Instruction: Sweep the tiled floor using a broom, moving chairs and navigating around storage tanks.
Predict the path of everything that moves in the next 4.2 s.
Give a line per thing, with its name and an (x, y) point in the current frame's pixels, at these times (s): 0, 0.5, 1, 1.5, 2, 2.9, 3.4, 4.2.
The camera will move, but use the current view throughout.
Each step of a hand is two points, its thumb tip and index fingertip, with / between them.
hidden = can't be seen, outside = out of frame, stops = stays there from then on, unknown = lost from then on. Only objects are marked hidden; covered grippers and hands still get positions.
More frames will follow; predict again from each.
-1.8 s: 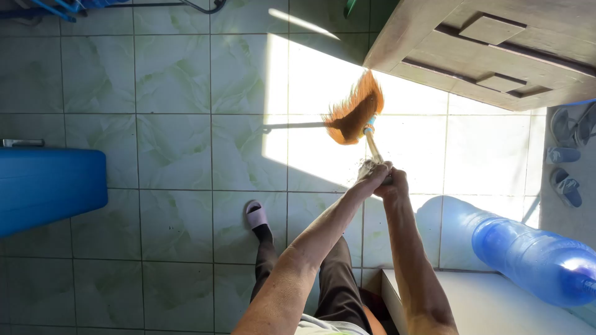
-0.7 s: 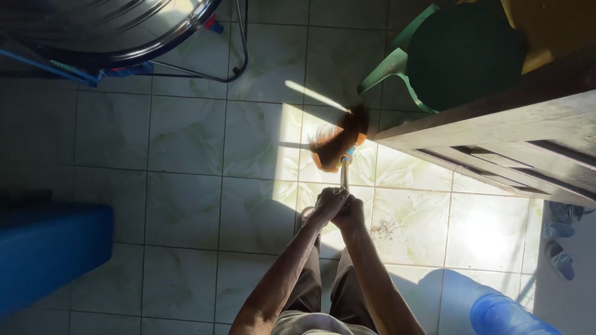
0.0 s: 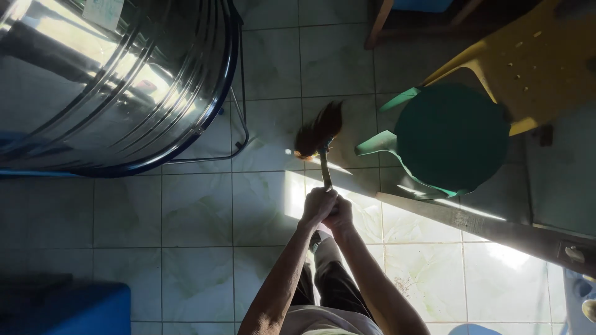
broom with brown bristles and yellow handle: (324, 165) (310, 102) (328, 59) outside outside outside (383, 31) (509, 2)
left hand: (333, 190)/(332, 199) (301, 135)/(303, 131) (330, 85)/(327, 93) (307, 15)/(314, 27) outside outside (377, 33)/(373, 45) (480, 4)/(477, 9)
right hand: (334, 193)/(331, 195) (301, 138)/(305, 145) (329, 85)/(325, 84) (309, 35)/(310, 37) outside outside (368, 53)/(365, 50) (468, 35)/(463, 29)

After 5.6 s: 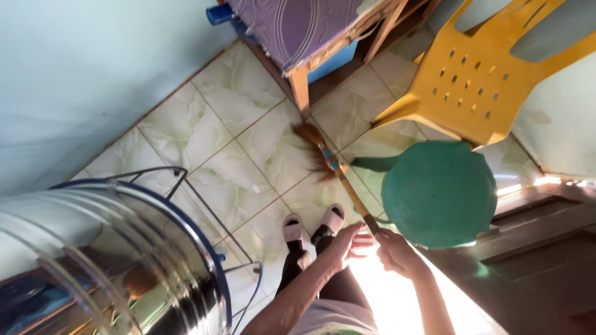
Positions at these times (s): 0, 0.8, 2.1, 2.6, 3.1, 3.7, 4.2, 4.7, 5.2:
broom with brown bristles and yellow handle: (341, 177) (331, 246) (334, 268) (341, 264) (359, 286) (330, 234) (232, 142) (190, 97) (261, 147)
green plastic stool: (436, 194) (436, 194) (436, 194) (449, 201) (399, 212) (290, 173) (191, 109) (161, 74) (194, 96)
left hand: (359, 224)/(366, 228) (336, 271)/(328, 269) (392, 231)/(371, 220) (408, 214)/(400, 214) (397, 220)/(377, 219) (279, 187)/(268, 192) (200, 132)/(199, 139) (183, 111)/(180, 114) (206, 142)/(213, 139)
right hand: (377, 242)/(373, 234) (334, 268)/(326, 265) (361, 331)/outside (378, 328)/outside (380, 321)/(376, 332) (378, 258)/(369, 265) (281, 180)/(268, 185) (231, 135)/(218, 139) (296, 200)/(291, 204)

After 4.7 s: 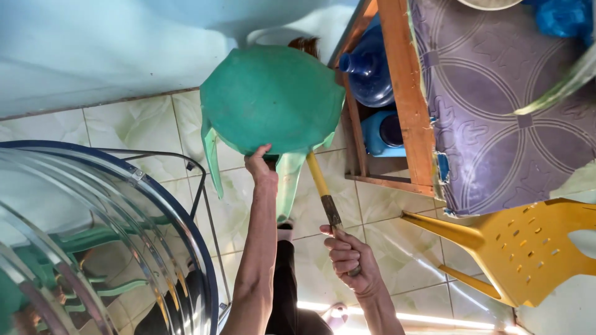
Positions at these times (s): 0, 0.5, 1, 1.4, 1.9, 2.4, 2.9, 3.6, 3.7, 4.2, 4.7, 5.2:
broom with brown bristles and yellow handle: (313, 165) (327, 221) (337, 197) (349, 261) (430, 330) (415, 302) outside outside outside outside outside outside
green plastic stool: (272, 104) (273, 124) (282, 109) (291, 138) stops
yellow plastic chair: (526, 251) (526, 251) (526, 251) (526, 251) (526, 251) (526, 251) (526, 251) (526, 251) (526, 251) (526, 251) (538, 231) (546, 251)
left hand: (266, 146)/(256, 141) (253, 169)/(260, 166) (277, 169)/(275, 167) (282, 227)/(282, 232) (380, 326)/(371, 323) (405, 321)/(402, 323) outside outside outside outside outside outside
right hand: (342, 232)/(325, 229) (348, 305)/(341, 306) (340, 256)/(338, 261) (376, 321)/(363, 312) outside (407, 326)/(410, 332) outside outside outside outside outside outside

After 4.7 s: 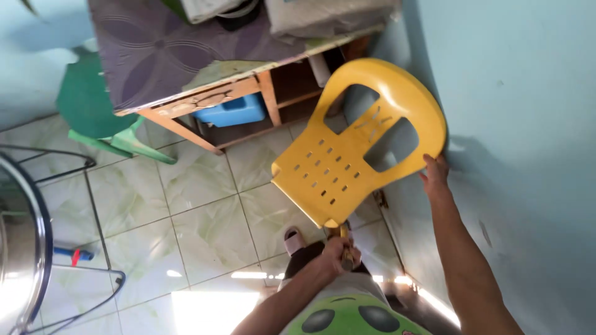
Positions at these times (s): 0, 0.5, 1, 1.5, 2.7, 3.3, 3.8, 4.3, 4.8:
broom with brown bristles and yellow handle: (344, 234) (360, 234) (350, 237) (287, 244) (309, 226) (349, 162) (317, 192) (291, 168) (357, 142)
yellow plastic chair: (345, 156) (335, 167) (289, 182) (233, 197) (188, 211) stops
left hand: (351, 240)/(351, 240) (374, 243)/(376, 247) (354, 229)/(355, 233) (277, 232)/(281, 230) (361, 230)/(373, 233) (362, 210)/(365, 209) (375, 225)/(374, 218) (315, 171)/(320, 175) (363, 176)/(364, 182)
right hand: (424, 155)/(428, 152) (416, 154)/(411, 152) (330, 189)/(326, 179) (234, 228)/(226, 205) (365, 241)/(360, 237) (369, 193)/(368, 196) (381, 230)/(373, 227) (315, 178)/(315, 180) (365, 180)/(361, 181)

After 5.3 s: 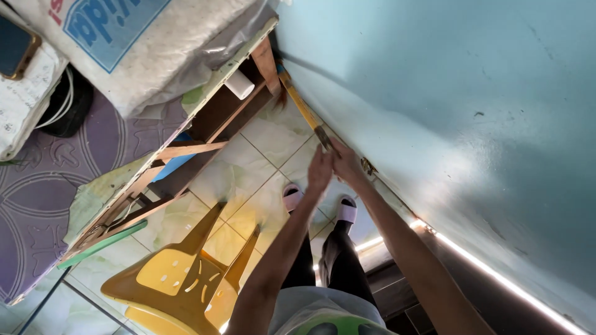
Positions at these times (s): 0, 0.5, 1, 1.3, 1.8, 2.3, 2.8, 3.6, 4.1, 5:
broom with brown bristles and yellow handle: (296, 99) (326, 136) (325, 157) (316, 163) (343, 254) (353, 249) (392, 251) (343, 261) (284, 324) (292, 261)
left hand: (329, 153)/(325, 143) (334, 204)/(339, 214) (335, 199)/(340, 199) (320, 191)/(322, 199) (307, 268)/(304, 274) (324, 270)/(326, 272) (366, 258)/(365, 262) (316, 273)/(309, 276) (254, 279)/(247, 278) (301, 243)/(307, 243)
right hand: (331, 152)/(329, 137) (348, 179)/(347, 176) (354, 220)/(346, 211) (318, 195)/(320, 202) (312, 277)/(312, 279) (327, 264)/(327, 269) (361, 258)/(359, 264) (308, 254)/(309, 258) (256, 288)/(254, 295) (307, 256)/(306, 261)

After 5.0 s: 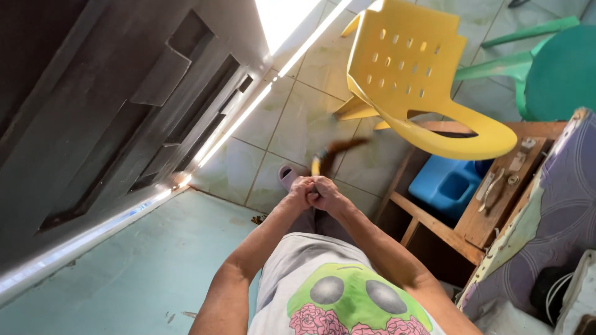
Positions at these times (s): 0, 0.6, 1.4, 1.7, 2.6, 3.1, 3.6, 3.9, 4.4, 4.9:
broom with brown bristles and yellow handle: (317, 166) (312, 148) (331, 96) (328, 96) (356, 92) (371, 111) (403, 56) (395, 52) (319, 58) (281, 158)
yellow plastic chair: (405, 79) (405, 79) (410, 32) outside outside stops
left hand: (314, 182)/(310, 187) (312, 153)/(310, 158) (325, 121)/(333, 122) (347, 137)/(353, 142) (357, 124)/(362, 129) (366, 126)/(367, 128) (411, 103)/(418, 108) (391, 92)/(391, 92) (346, 103)/(361, 101) (321, 188)/(326, 193)
right hand: (308, 180)/(308, 180) (435, 168)/(428, 153) (426, 73)/(410, 46) (444, 4)/outside (364, 106)/(367, 109) (358, 132)/(364, 134) (404, 98)/(406, 101) (386, 84)/(389, 88) (342, 90)/(340, 89) (310, 188)/(319, 192)

